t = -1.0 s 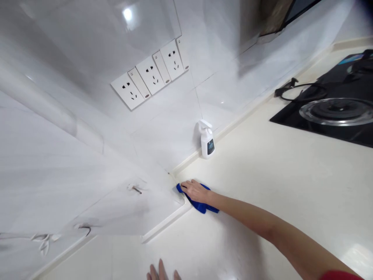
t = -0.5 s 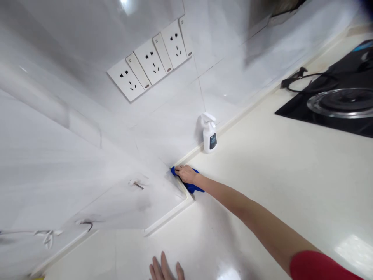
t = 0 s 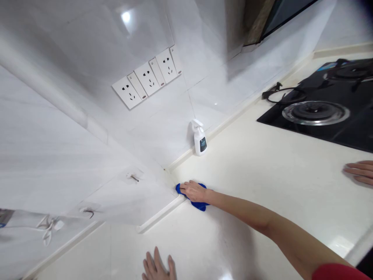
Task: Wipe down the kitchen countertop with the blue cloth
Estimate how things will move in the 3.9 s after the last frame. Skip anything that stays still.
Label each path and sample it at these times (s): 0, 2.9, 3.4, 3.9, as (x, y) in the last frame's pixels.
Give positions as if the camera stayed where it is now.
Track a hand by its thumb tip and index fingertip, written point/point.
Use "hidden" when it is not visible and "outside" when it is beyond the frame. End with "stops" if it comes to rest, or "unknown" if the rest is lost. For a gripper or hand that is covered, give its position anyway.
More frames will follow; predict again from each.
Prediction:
blue cloth: (197, 201) (186, 184) stops
right hand: (186, 194)/(182, 194) (176, 174)/(171, 174) (179, 179)/(174, 178) (177, 179)/(174, 177)

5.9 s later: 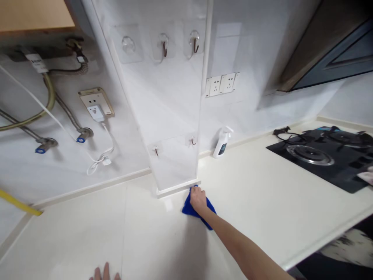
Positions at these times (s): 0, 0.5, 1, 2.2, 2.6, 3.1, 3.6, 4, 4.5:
blue cloth: (197, 208) (191, 254) (193, 277) (150, 261) (154, 264) (152, 267) (139, 265) (110, 229) (101, 270)
right hand: (193, 196)/(192, 190) (182, 237)/(176, 225) (183, 256)/(174, 242) (146, 248)/(146, 228) (157, 259)/(157, 247) (147, 262)/(150, 234) (160, 258)/(156, 260) (150, 209)/(141, 199) (132, 240)/(129, 239)

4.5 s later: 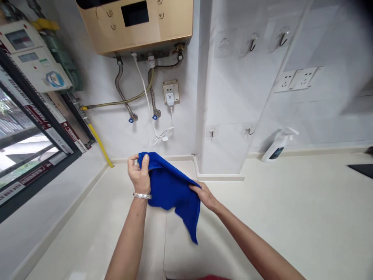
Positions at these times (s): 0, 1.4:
blue cloth: (173, 191) (176, 197)
left hand: (150, 156)/(142, 155) (152, 177)/(149, 180)
right hand: (188, 186)/(184, 186) (198, 176)/(196, 172)

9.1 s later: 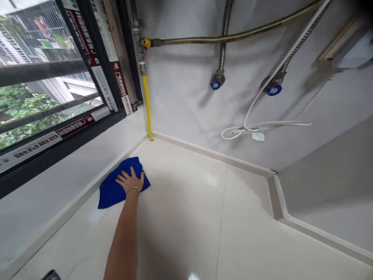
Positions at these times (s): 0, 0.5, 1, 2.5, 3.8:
blue cloth: (122, 183) (152, 167) (185, 179) outside (228, 244)
left hand: (142, 173)/(131, 168) (170, 169)/(164, 160) (203, 191)/(200, 177) outside (248, 266)/(248, 244)

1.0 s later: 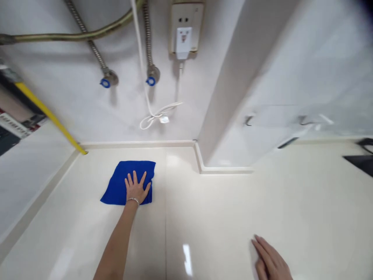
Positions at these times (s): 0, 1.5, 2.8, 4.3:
blue cloth: (129, 182) (188, 237) (172, 217) (165, 196)
left hand: (149, 184)/(144, 173) (200, 259)/(213, 248) (188, 222)/(186, 206) (177, 200)/(175, 188)
right hand: (259, 261)/(254, 242) (265, 257)/(259, 240) (269, 260)/(265, 248) (272, 264)/(267, 257)

